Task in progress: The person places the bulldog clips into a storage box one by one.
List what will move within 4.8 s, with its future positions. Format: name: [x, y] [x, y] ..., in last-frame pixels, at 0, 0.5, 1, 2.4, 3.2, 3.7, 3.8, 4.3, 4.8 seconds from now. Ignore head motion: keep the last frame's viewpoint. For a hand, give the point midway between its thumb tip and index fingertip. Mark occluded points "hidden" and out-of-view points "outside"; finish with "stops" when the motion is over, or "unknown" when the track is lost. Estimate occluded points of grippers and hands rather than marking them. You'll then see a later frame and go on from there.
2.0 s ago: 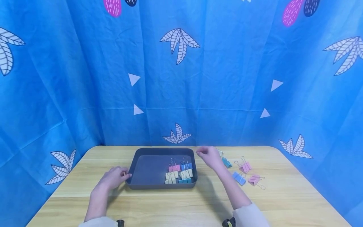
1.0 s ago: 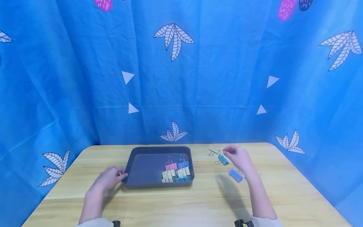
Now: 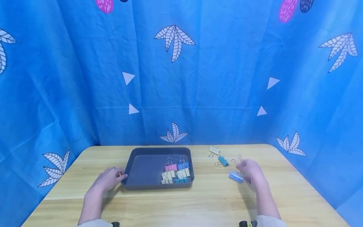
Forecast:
blue bulldog clip: [236, 177] [236, 178] [236, 178] [232, 175] [230, 170] [224, 166] [221, 164] [214, 158] [207, 155]
right hand: [237, 170] [238, 175] [237, 173] [231, 171] [229, 166] [223, 162] [221, 160] [214, 155] [208, 152]

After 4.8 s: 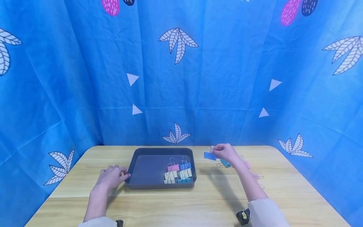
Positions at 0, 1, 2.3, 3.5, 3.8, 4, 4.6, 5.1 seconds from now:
blue bulldog clip: [210, 156] [200, 152] [186, 154] [184, 160] stops
right hand: [210, 152] [198, 149] [185, 150] [184, 157] [185, 156] [185, 153] [211, 145] [219, 148]

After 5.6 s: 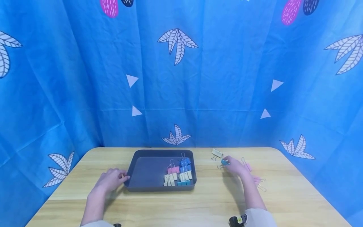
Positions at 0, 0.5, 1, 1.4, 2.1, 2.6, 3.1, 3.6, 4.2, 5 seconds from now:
teal bulldog clip: [225, 163] [224, 170] [225, 175] [227, 173] [224, 170] [221, 167] [217, 164] [214, 161] [204, 158] [191, 154]
right hand: [222, 164] [224, 169] [225, 173] [226, 171] [223, 166] [219, 164] [216, 160] [213, 157] [203, 154] [190, 150]

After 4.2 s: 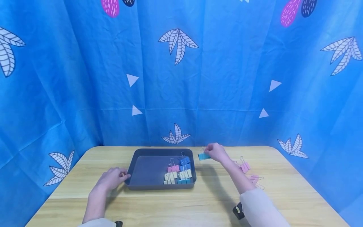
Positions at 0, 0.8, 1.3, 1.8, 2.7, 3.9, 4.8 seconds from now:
teal bulldog clip: [204, 156] [191, 153] [181, 152] [174, 155] [172, 162] stops
right hand: [203, 153] [190, 149] [181, 149] [174, 150] [172, 159] [180, 154] [203, 153]

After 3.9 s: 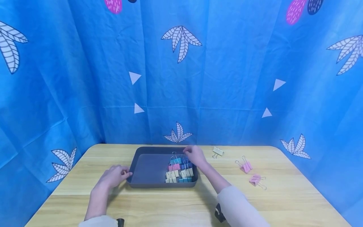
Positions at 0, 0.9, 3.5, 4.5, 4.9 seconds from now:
pink bulldog clip: [256, 180] [256, 180] [261, 183] stops
right hand: [182, 153] [206, 152] [264, 183] [264, 181] [266, 186]

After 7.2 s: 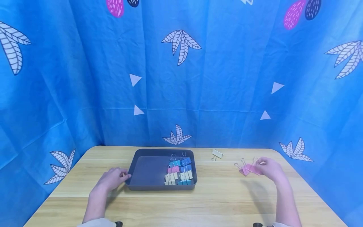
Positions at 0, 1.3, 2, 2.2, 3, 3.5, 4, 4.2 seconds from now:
pink bulldog clip: [252, 169] [222, 160] [205, 157] [202, 158] [188, 163] [178, 167] [168, 170] [164, 172]
right hand: [254, 168] [222, 159] [206, 155] [202, 157] [189, 160] [178, 164] [167, 168] [164, 169]

